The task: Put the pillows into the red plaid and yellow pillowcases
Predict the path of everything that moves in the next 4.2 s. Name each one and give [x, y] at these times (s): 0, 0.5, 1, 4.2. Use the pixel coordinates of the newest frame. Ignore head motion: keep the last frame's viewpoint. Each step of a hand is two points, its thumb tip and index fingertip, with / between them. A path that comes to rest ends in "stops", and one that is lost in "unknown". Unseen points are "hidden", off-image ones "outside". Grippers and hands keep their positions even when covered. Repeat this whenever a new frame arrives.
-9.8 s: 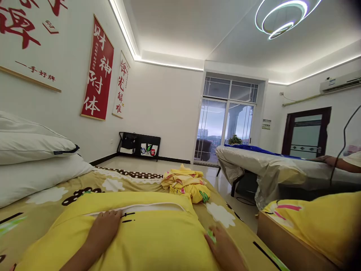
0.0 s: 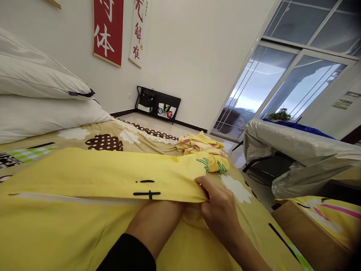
pillow in yellow pillowcase: [113, 211] [118, 216] [108, 227] [166, 184]
right hand: [208, 203]/[194, 191] [211, 185]/[199, 175] [212, 181]/[200, 176] [286, 144]/[270, 150]

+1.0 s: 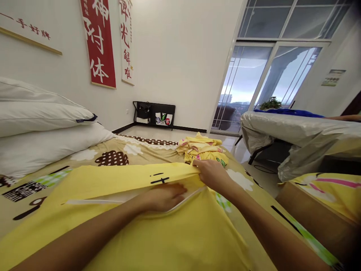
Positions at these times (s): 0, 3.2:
pillow in yellow pillowcase: [127, 222] [165, 179]
right hand: [204, 173]/[195, 172] [244, 135]/[239, 141]

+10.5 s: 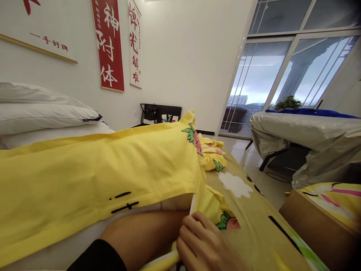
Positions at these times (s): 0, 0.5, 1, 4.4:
pillow in yellow pillowcase: [107, 192] [98, 192] [102, 210] [133, 218]
right hand: [179, 237]/[183, 251] [192, 237]/[194, 252] [171, 183]/[181, 188] [215, 223]/[211, 217]

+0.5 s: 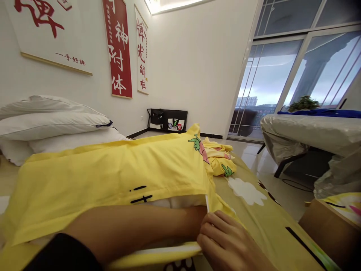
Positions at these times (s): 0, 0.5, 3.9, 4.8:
pillow in yellow pillowcase: [116, 192] [117, 209] [145, 219] [146, 213]
right hand: [203, 238]/[204, 254] [180, 186]/[189, 192] [225, 229]/[221, 223] [164, 218]/[166, 198]

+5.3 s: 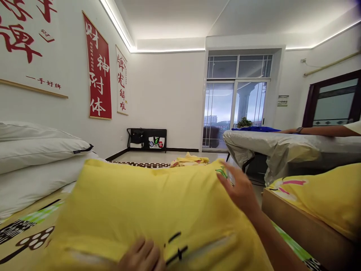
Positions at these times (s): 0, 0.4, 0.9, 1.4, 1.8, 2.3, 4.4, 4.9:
pillow in yellow pillowcase: [155, 215] [162, 214] [150, 211] [170, 200] [166, 221] [164, 224] [155, 216] [150, 219]
left hand: [154, 256]/[162, 259] [54, 176]/[70, 167] [70, 162]/[70, 166] [134, 172]/[134, 164] [140, 198]/[142, 191] [121, 197]/[128, 194] [118, 201]/[121, 201] [118, 197]/[121, 198]

